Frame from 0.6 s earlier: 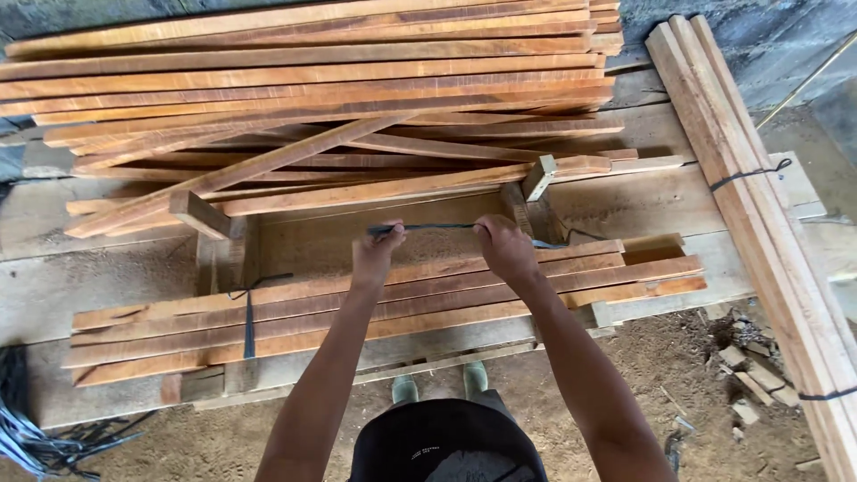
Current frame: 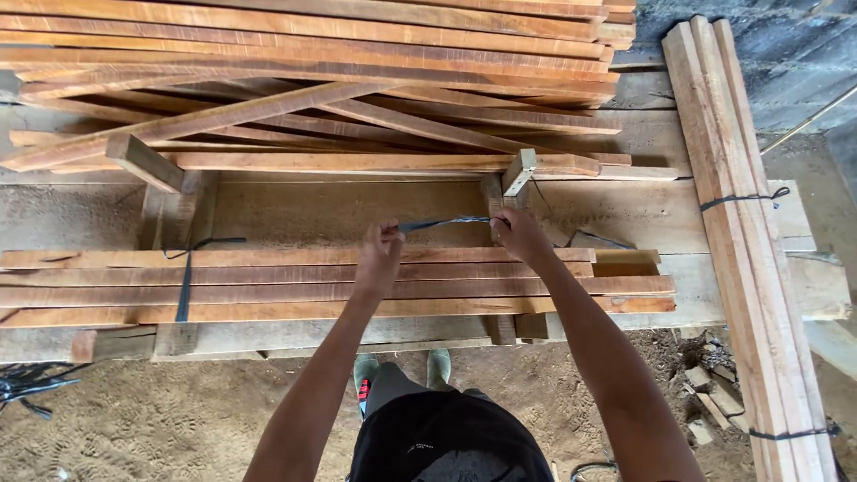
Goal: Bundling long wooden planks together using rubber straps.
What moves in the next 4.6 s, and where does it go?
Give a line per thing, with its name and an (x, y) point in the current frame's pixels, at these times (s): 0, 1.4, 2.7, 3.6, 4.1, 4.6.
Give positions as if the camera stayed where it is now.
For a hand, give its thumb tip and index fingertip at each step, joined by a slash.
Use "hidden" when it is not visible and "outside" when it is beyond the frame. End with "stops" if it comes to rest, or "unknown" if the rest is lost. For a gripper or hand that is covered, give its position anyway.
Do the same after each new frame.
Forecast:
black rubber strap: (445, 222) (480, 223) (442, 232) (457, 324) (491, 275) (488, 275)
left hand: (402, 237)/(397, 227) (467, 316)/(482, 292) (480, 301)/(477, 287) (458, 341)/(460, 319) (454, 343)/(466, 327) (468, 344)/(473, 330)
right hand: (498, 220)/(494, 218) (507, 231)/(502, 225) (482, 232)/(481, 229) (482, 265)/(489, 242) (489, 309)/(496, 283) (493, 312)/(490, 287)

